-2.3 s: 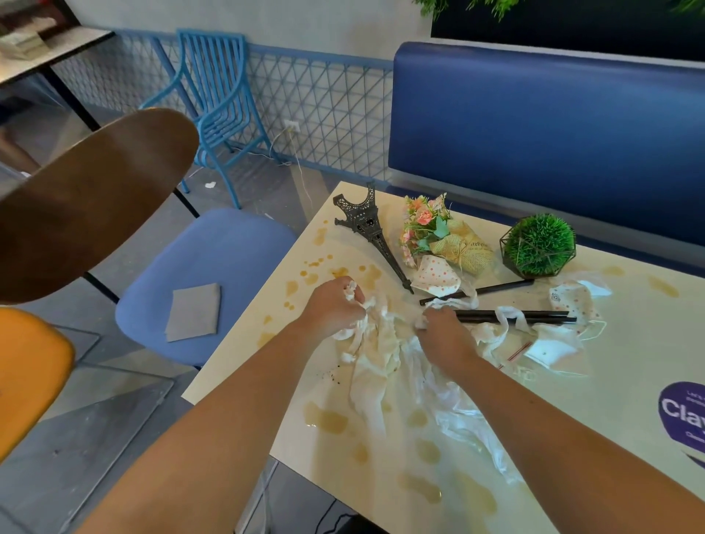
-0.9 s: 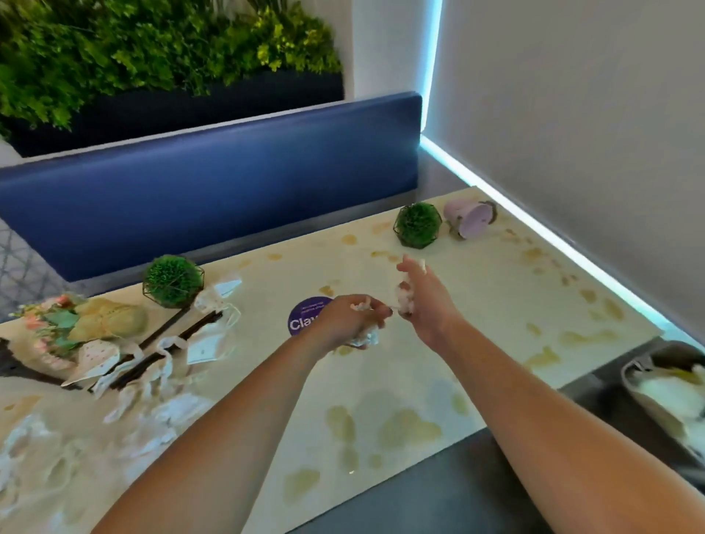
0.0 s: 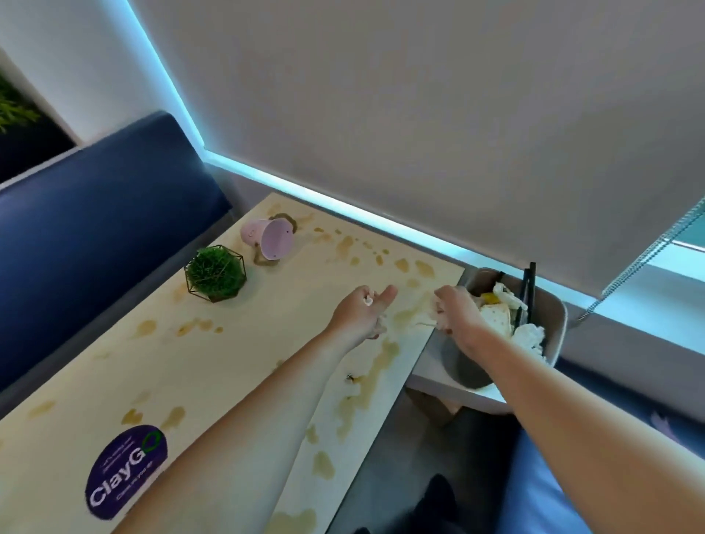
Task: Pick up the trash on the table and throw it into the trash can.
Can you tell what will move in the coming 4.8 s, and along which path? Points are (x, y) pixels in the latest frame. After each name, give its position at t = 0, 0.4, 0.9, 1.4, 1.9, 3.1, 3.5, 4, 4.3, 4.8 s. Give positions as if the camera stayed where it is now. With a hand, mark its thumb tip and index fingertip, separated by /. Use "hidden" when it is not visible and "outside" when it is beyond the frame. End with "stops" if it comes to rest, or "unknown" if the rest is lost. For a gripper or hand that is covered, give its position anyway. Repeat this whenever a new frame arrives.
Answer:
crumpled white tissue: (371, 303) (460, 288) hidden hidden hidden hidden hidden hidden hidden hidden
crumpled white tissue: (438, 315) (486, 305) hidden hidden hidden hidden hidden hidden hidden hidden
left hand: (397, 285)/(373, 303) (458, 298)/(457, 281) (509, 293)/(488, 291) (464, 335)/(447, 348) (465, 338)/(457, 342) (458, 322)/(456, 326) (344, 336)/(330, 323) (127, 475)/(125, 452) outside outside
right hand: (438, 295)/(437, 302) (502, 304)/(489, 297) (485, 310)/(482, 283) (486, 337)/(481, 307) (500, 348)/(472, 320) (486, 318)/(470, 302) (367, 346)/(359, 321) (159, 482)/(158, 441) outside outside

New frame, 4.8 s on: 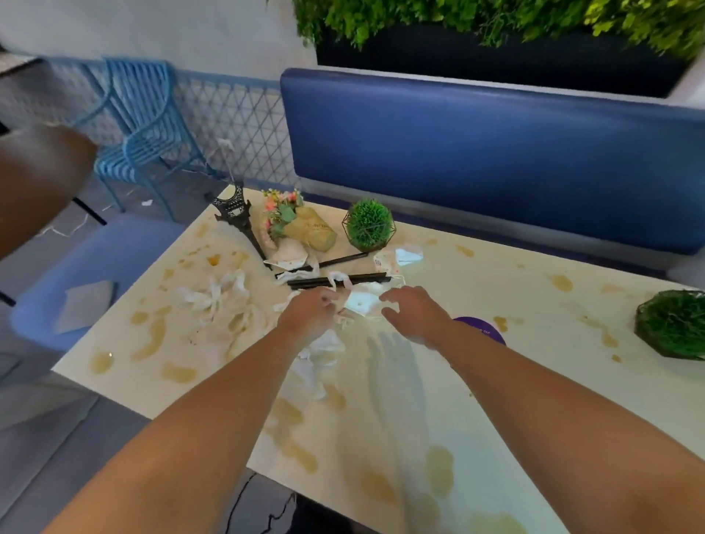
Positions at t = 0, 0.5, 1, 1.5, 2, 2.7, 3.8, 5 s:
twisted strip of white tissue: (336, 284) (336, 284) (321, 287) (315, 289) (304, 284) (292, 265) (342, 261) outside
left hand: (330, 302)/(339, 296) (300, 266)/(308, 263) (309, 266)/(318, 260) (300, 225)/(305, 230) (296, 245)/(298, 261) (300, 266)/(294, 252) (346, 268)/(350, 258) (684, 397)/(673, 441)
right hand: (385, 305)/(379, 296) (336, 276)/(344, 267) (303, 296)/(329, 276) (302, 292)/(317, 280) (313, 274)/(307, 263) (293, 239)/(304, 248) (355, 257)/(358, 254) outside

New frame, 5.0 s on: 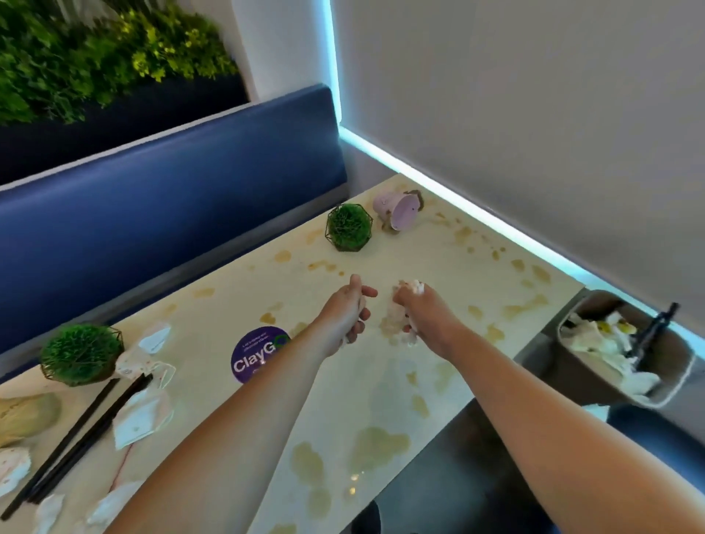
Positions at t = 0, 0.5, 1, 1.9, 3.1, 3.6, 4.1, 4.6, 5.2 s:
twisted strip of white tissue: (402, 314) (530, 298) (608, 312) (621, 317) hidden hidden hidden hidden hidden
white face mask: (140, 416) (140, 416) (140, 416) (140, 416) (140, 416) (140, 416) (140, 416) (152, 400) (168, 401)
dotted face mask: (138, 364) (138, 364) (138, 364) (138, 364) (138, 364) (138, 364) (138, 364) (138, 364) (175, 359)
left hand: (355, 274)/(374, 299) (510, 272)/(515, 274) (605, 296)/(599, 291) (610, 305)/(600, 298) (401, 304)/(387, 291) (236, 379)/(227, 364) (143, 425)/(133, 413) (155, 411)/(120, 398) (160, 407)/(142, 401)
right hand: (398, 296)/(398, 305) (544, 253)/(527, 281) (635, 299)/(619, 310) (638, 308)/(641, 305) (416, 306)/(411, 281) (265, 378)/(263, 350) (197, 382)/(195, 372) (171, 360)/(155, 355) (185, 352)/(182, 345)

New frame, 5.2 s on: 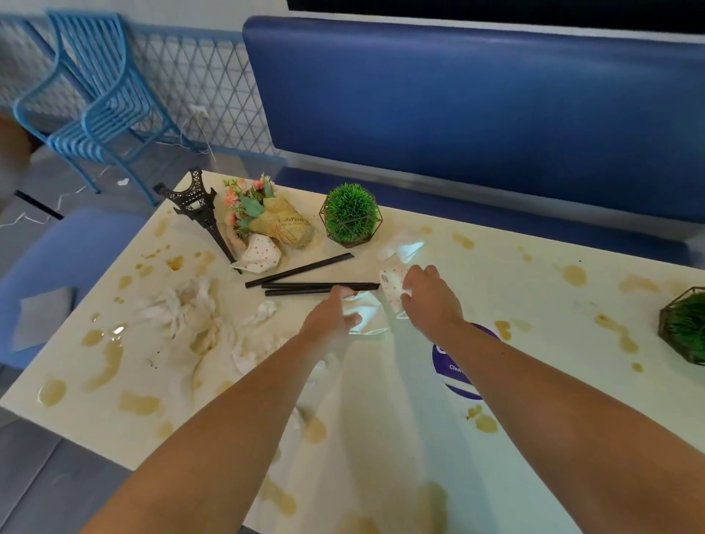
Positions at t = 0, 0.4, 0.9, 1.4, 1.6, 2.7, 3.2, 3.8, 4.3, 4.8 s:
white face mask: (365, 314) (377, 318) (485, 377) outside outside outside outside hidden hidden hidden
dotted face mask: (394, 286) (444, 299) (568, 404) outside outside outside outside stops
left hand: (358, 315)/(349, 294) (379, 334)/(350, 305) (496, 402)/(467, 369) outside outside outside outside outside outside outside
right hand: (409, 291)/(410, 281) (461, 319)/(460, 315) (596, 455)/(592, 443) outside outside outside outside outside outside outside

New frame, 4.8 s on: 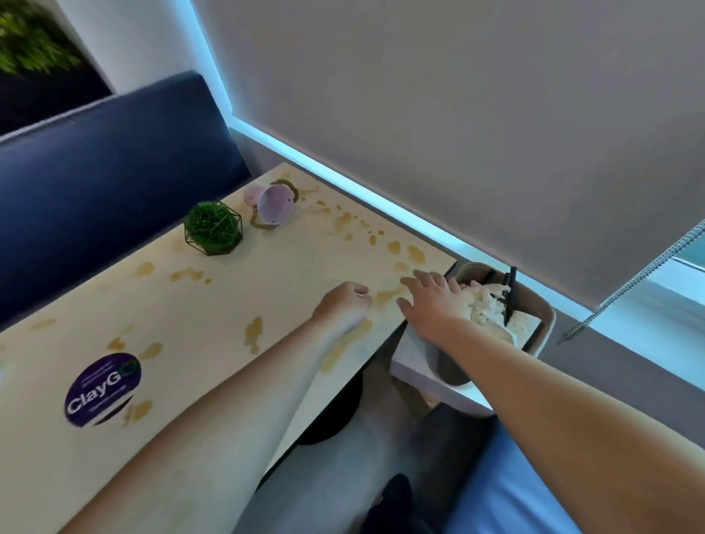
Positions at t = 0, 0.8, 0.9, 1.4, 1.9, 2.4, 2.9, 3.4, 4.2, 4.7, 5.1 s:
left hand: (368, 293)/(368, 292) (37, 426)/(44, 404) (3, 459)/(5, 437) outside outside outside outside outside outside outside outside
right hand: (399, 295)/(403, 274) (83, 414)/(93, 375) (47, 440)/(55, 401) outside outside outside outside outside outside outside outside

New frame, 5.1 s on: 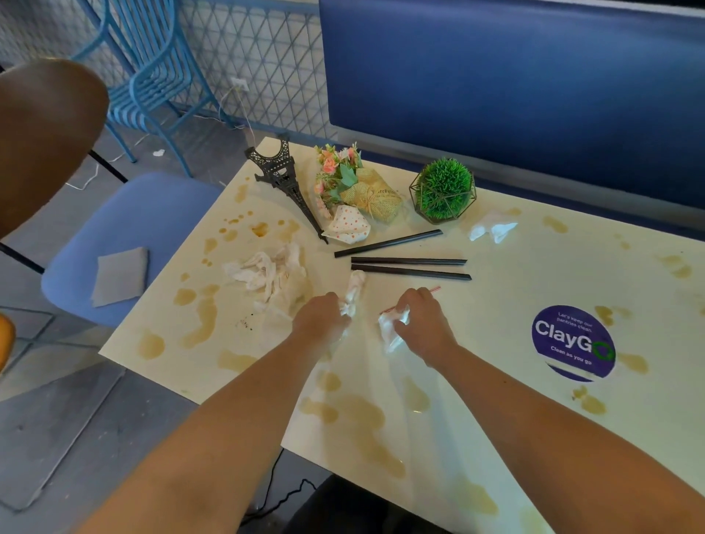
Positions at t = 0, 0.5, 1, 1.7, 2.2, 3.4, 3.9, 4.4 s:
crumpled wet tissue: (346, 308) (352, 294) (365, 297) (648, 379) outside outside outside outside
crumpled wet tissue: (392, 327) hidden hidden hidden outside hidden hidden hidden
thin red stirrer straw: (413, 299) (398, 307) (411, 316) (678, 372) outside hidden hidden hidden
left hand: (346, 314)/(334, 304) (351, 299)/(347, 294) (365, 279)/(366, 287) (648, 376)/(626, 397) outside outside outside outside
right hand: (400, 320)/(400, 309) (412, 300)/(414, 290) (426, 324)/(435, 318) (677, 397)/(655, 393) outside outside outside outside

